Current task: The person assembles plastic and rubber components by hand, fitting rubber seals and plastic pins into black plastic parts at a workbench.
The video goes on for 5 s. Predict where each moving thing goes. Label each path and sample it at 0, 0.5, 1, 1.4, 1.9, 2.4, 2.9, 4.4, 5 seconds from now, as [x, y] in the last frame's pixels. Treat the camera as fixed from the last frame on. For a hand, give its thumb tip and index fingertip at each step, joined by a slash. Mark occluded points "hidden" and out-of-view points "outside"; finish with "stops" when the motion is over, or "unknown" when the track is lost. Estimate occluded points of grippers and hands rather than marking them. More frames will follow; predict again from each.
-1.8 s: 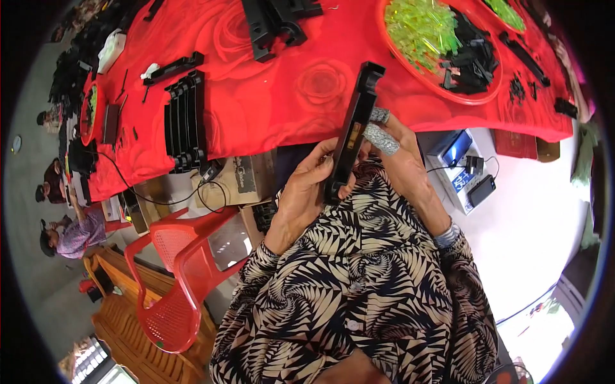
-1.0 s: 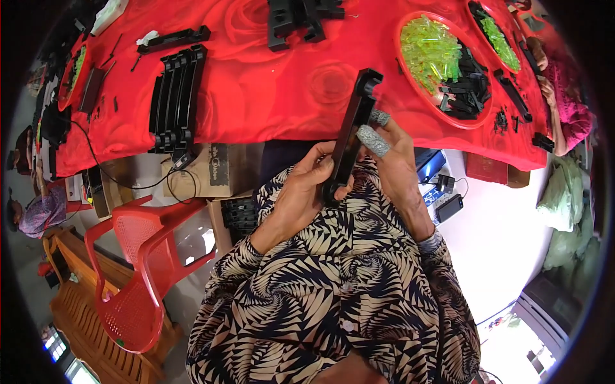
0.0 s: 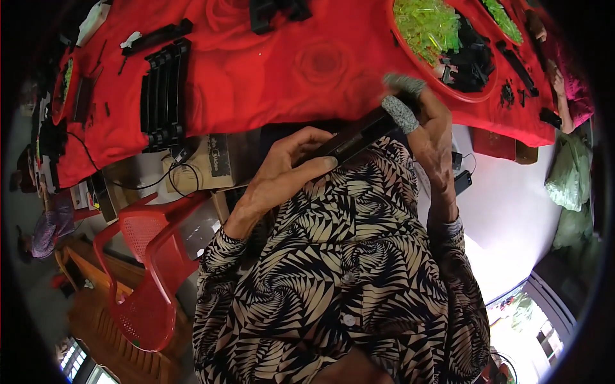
long black plastic housing: [358, 135] [357, 150] [350, 156] [360, 162] [365, 150] [310, 111] [302, 108] [301, 98] [301, 98]
left hand: [333, 159]/[333, 138] [324, 161]/[324, 146] [313, 162]/[314, 148] [313, 182]/[309, 144] [315, 174]/[322, 158] [279, 127]/[306, 129] [273, 122]/[303, 124] [285, 107]/[321, 118] [281, 109]/[315, 120]
right hand: [385, 103]/[400, 72] [353, 121]/[357, 108] [338, 143]/[349, 120] [358, 121]/[362, 113] [360, 85]/[358, 79] [376, 116]/[379, 98] [388, 140]/[390, 118] [464, 74]/[469, 65] [470, 88]/[464, 70]

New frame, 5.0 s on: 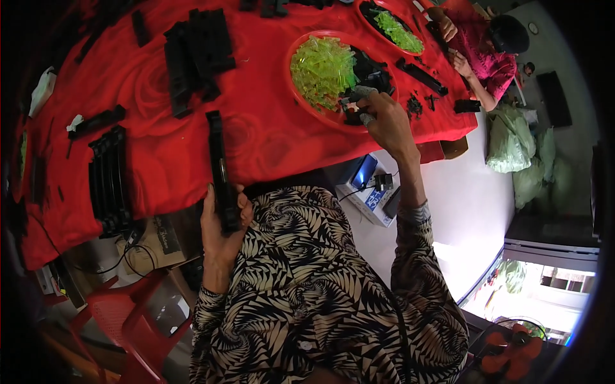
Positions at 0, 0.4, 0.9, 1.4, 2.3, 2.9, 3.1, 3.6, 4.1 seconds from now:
thin black strip: hidden hidden hidden [293, 199] [281, 206] [277, 201] [280, 206] hidden hidden
left hand: [208, 184]/[238, 188] [203, 186]/[240, 189] [179, 229]/[195, 225] [275, 199]/[302, 207] [276, 216]/[275, 212] [271, 214]/[268, 207] [276, 214]/[271, 208] [264, 222]/[264, 215] [267, 213]/[266, 209]
right hand: [375, 115]/[365, 101] [373, 113]/[366, 105] [389, 99]/[398, 75] [302, 193]/[285, 155] [290, 204]/[280, 173] [289, 196]/[279, 165] [288, 207]/[278, 173] [294, 222]/[286, 205] [307, 215]/[294, 203]

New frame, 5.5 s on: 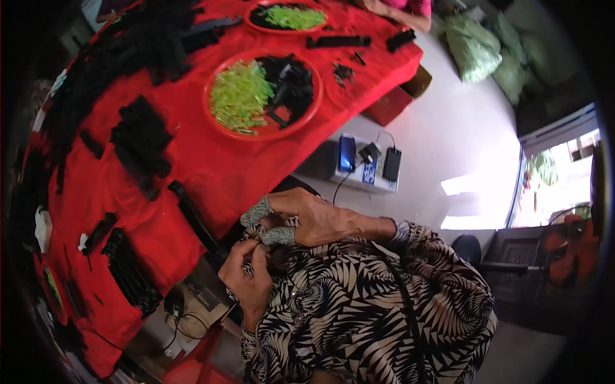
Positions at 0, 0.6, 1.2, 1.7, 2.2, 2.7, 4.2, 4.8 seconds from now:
long black plastic housing: [196, 221] [196, 221] [196, 221] [196, 221] [200, 227] [218, 253] [225, 256] [228, 225]
thin black strip: hidden hidden hidden [217, 225] [233, 216] [226, 232] [228, 245] hidden
left hand: [259, 244]/[258, 241] [244, 248]/[240, 237] [216, 251]/[215, 241] [188, 285]/[187, 278] [202, 239]/[221, 227] [218, 260]/[230, 249] [224, 260]/[235, 249] [229, 262]/[228, 253]
right hand: [276, 237]/[255, 216] [384, 183]/[385, 170] [373, 157]/[365, 155] [222, 215]/[217, 209] [239, 202]/[230, 188] [225, 222]/[215, 210] [244, 230]/[231, 228] [242, 254]/[222, 239]

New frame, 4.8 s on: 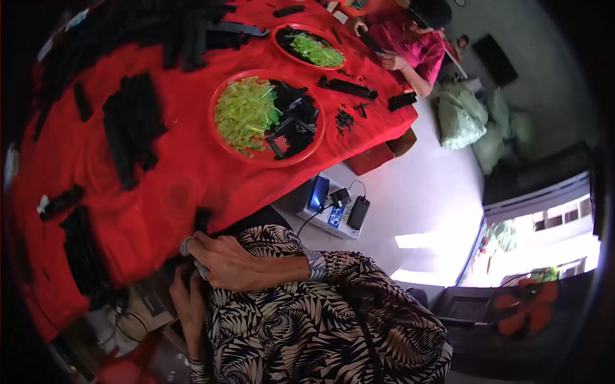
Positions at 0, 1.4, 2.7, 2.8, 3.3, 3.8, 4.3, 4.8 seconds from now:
long black plastic housing: [200, 235] [190, 233] [204, 247] [203, 253] [216, 267] [216, 265] [219, 265] [224, 264]
left hand: [193, 273]/[191, 263] [189, 268]/[185, 256] [200, 267]/[201, 266] [201, 270]/[201, 270] [213, 278]/[206, 270] [214, 277]/[205, 273] [218, 275]/[211, 271] [226, 274]/[217, 273]
right hand: [208, 268]/[192, 248] [201, 263]/[191, 245] [222, 226]/[217, 200] [219, 242]/[210, 210] [240, 261]/[228, 253] [244, 257]/[234, 245] [247, 258]/[234, 247] [252, 257]/[241, 250]

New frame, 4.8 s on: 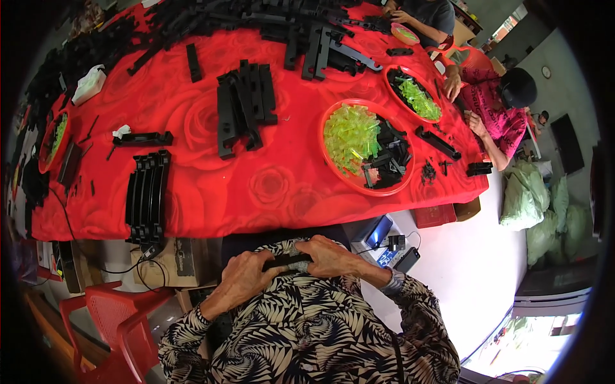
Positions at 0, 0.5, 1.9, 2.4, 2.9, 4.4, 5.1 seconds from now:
long black plastic housing: [286, 259] [286, 258] [290, 261] [281, 216] [281, 227] [251, 237] [262, 236]
left hand: [280, 268]/[271, 264] [277, 268]/[270, 263] [269, 273]/[271, 257] [193, 213]/[193, 201] [226, 220]/[241, 204] [252, 242]/[244, 214] [267, 240]/[260, 207]
right hand: [311, 263]/[303, 254] [309, 265]/[303, 251] [314, 268]/[309, 250] [322, 233]/[318, 213] [333, 242]/[315, 219] [278, 249]/[261, 236] [275, 245]/[263, 238]

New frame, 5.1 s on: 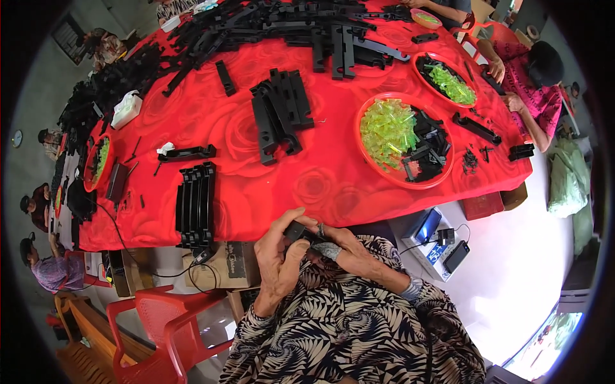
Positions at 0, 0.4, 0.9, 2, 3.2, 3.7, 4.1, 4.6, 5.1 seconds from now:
long black plastic housing: [304, 236] [318, 241] [297, 228] [290, 233] [322, 224] [309, 220] [308, 214] [330, 218] [333, 222]
left hand: [307, 239]/[299, 208] [322, 242]/[315, 212] [232, 213]/[248, 193] [216, 217]/[242, 198] [312, 268]/[342, 236] [295, 228]/[328, 229] [307, 228]/[326, 227] [335, 239]/[342, 231] [347, 257]/[344, 230]
right hand: [318, 244]/[306, 238] [330, 249]/[315, 241] [342, 225]/[337, 197] [353, 246]/[338, 219] [321, 178]/[310, 171] [315, 171]/[302, 165] [313, 207]/[302, 213] [328, 219]/[315, 210] [331, 226]/[321, 219]

